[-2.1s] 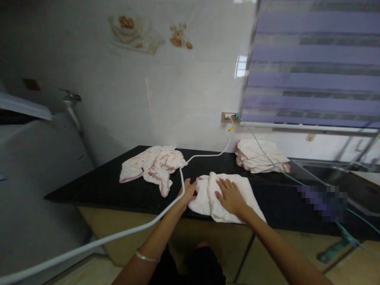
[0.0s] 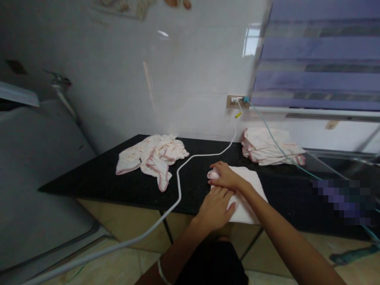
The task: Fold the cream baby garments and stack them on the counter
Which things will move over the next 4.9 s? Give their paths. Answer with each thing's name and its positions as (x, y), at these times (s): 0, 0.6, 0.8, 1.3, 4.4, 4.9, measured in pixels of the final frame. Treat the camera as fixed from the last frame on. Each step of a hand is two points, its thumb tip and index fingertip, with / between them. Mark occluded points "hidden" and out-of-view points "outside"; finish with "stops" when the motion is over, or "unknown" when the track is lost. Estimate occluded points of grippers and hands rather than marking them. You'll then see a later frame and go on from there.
cream baby garment with pink trim: (239, 195) (242, 194) (241, 195) (242, 194) (265, 136) (268, 139)
left hand: (236, 205)/(237, 195) (234, 209)/(237, 196) (240, 230)/(241, 208) (216, 208)/(223, 202) unknown
right hand: (211, 181)/(211, 168) (223, 167)/(218, 162) (225, 169)/(218, 166) (222, 170)/(216, 171) (279, 122)/(280, 125) (247, 147)/(245, 141)

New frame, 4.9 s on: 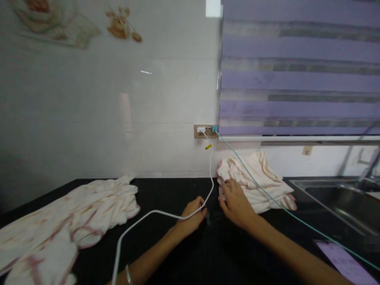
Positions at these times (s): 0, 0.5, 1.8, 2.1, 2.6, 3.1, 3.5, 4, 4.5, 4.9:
cream long-sleeved baby garment with pink trim: (107, 207) (107, 207) (107, 207) (107, 207) (106, 211) (115, 208) (151, 224) (167, 223) (181, 218) (173, 226)
right hand: (223, 196)/(220, 185) (192, 227)/(190, 233) (195, 227)/(198, 243) (194, 229)/(207, 246) (190, 234)/(210, 245) (188, 237)/(207, 246) (196, 237)/(196, 220) (208, 210)/(207, 213) (199, 225)/(207, 205) (196, 235)/(191, 224)

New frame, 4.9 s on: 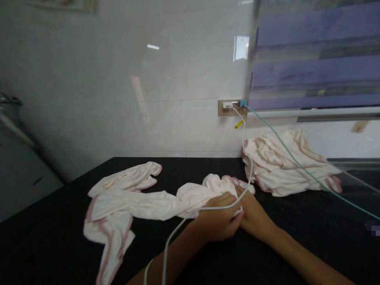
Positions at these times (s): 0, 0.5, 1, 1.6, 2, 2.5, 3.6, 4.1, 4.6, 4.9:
cream long-sleeved baby garment with pink trim: (205, 198) (220, 212) (237, 253) (221, 234) (224, 234) (238, 237) (243, 233) (230, 231) (225, 218) (219, 216)
left hand: (242, 213)/(238, 213) (223, 194)/(223, 190) unknown
right hand: (230, 207)/(223, 197) (234, 208)/(230, 219) (231, 205)/(233, 208) (240, 193)/(238, 189) (238, 200)/(236, 197) (240, 190)/(240, 178) (261, 176)/(258, 178) (232, 204)/(230, 207) (250, 186)/(245, 181) (237, 204)/(233, 205)

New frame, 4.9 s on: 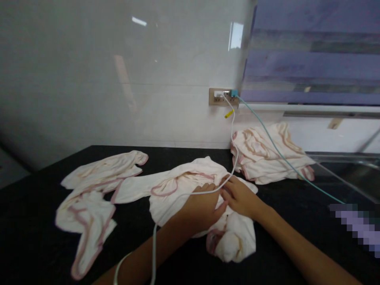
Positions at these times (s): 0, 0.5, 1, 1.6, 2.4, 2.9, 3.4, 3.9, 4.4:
cream long-sleeved baby garment with pink trim: (202, 202) (205, 213) (202, 214) (204, 203) (202, 204) (204, 204) (206, 206) (201, 204) (204, 213)
left hand: (225, 203)/(220, 198) (226, 215)/(218, 231) (215, 203)/(205, 189) (195, 193)/(199, 180) (207, 198)/(196, 203) (214, 206)/(211, 202) (204, 231)/(202, 231) (194, 183)/(192, 186) (205, 197)/(207, 193)
right hand: (222, 192)/(218, 193) (219, 196)/(221, 199) (227, 185)/(227, 177) (237, 183)/(228, 173) (224, 207)/(228, 197) (222, 201)/(224, 199) (225, 198)/(223, 194) (225, 202)/(222, 192) (226, 221)/(231, 232)

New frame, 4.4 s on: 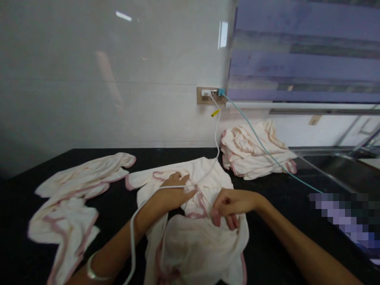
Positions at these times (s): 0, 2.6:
cream long-sleeved baby garment with pink trim: (193, 212) (191, 234)
left hand: (195, 196)/(197, 192) (210, 246)/(202, 234)
right hand: (212, 218)/(219, 228) (298, 199)/(292, 187)

